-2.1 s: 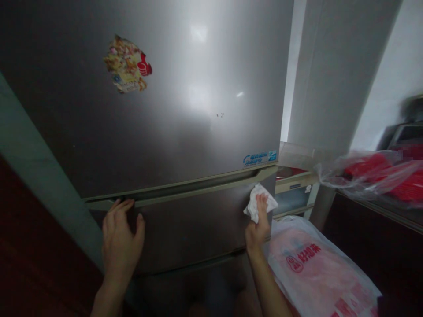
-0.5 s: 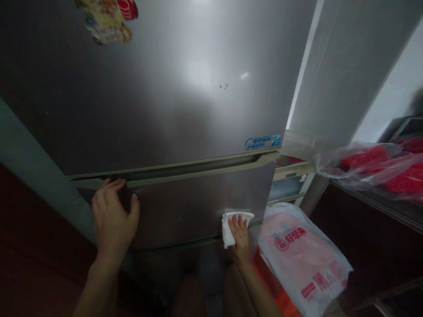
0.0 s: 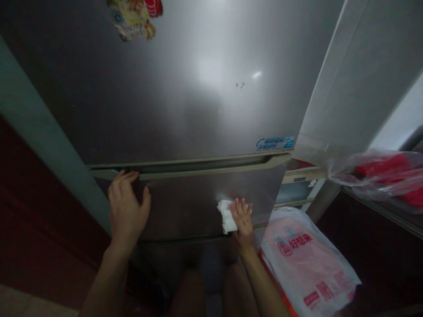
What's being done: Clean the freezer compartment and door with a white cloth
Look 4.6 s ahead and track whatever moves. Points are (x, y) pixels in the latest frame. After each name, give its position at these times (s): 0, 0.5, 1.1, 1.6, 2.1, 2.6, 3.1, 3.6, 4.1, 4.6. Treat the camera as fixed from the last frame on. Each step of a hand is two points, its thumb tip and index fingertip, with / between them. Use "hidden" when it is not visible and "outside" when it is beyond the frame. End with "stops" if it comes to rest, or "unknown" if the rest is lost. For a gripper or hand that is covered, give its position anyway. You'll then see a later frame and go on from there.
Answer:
white cloth: (231, 215) (233, 196) (250, 224) (219, 193) (244, 189) (221, 197) (209, 213) (263, 206) (181, 223) (267, 216)
right hand: (237, 221)/(233, 207) (235, 207)/(225, 194) (253, 232)/(243, 222) (221, 204)/(212, 188) (248, 199)/(236, 186) (220, 212)/(212, 193) (212, 218)/(199, 211) (257, 223)/(258, 201) (184, 230)/(173, 220) (269, 225)/(259, 213)

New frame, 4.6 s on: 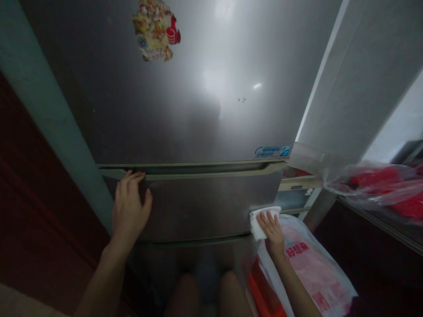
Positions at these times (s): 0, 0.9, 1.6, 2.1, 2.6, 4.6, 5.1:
white cloth: (264, 221) (225, 238) (258, 233) (213, 246) (164, 278) (123, 189) (163, 187)
left hand: (149, 188)/(148, 174) (149, 189)/(147, 175) (150, 188)/(147, 175) (149, 189)/(147, 174) (161, 255)/(171, 228) (128, 201)/(138, 179) (165, 194)/(175, 174)
right hand: (265, 230)/(256, 218) (231, 243)/(219, 236) (253, 245)/(257, 230) (205, 257)/(198, 239) (173, 270)/(161, 267) unknown

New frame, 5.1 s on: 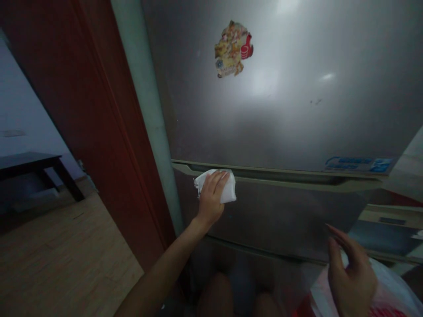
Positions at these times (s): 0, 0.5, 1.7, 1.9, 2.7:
white cloth: (216, 185) (186, 178) (159, 190) (175, 178) (194, 233)
left hand: (217, 192)/(227, 175) (186, 188)/(198, 172) (160, 190)/(158, 186) (175, 191)/(177, 178) (196, 240)/(195, 225)
right hand: (331, 243)/(330, 229) (346, 263)/(342, 249) (338, 261)/(334, 249) (343, 259)/(339, 245) (338, 272)/(334, 261)

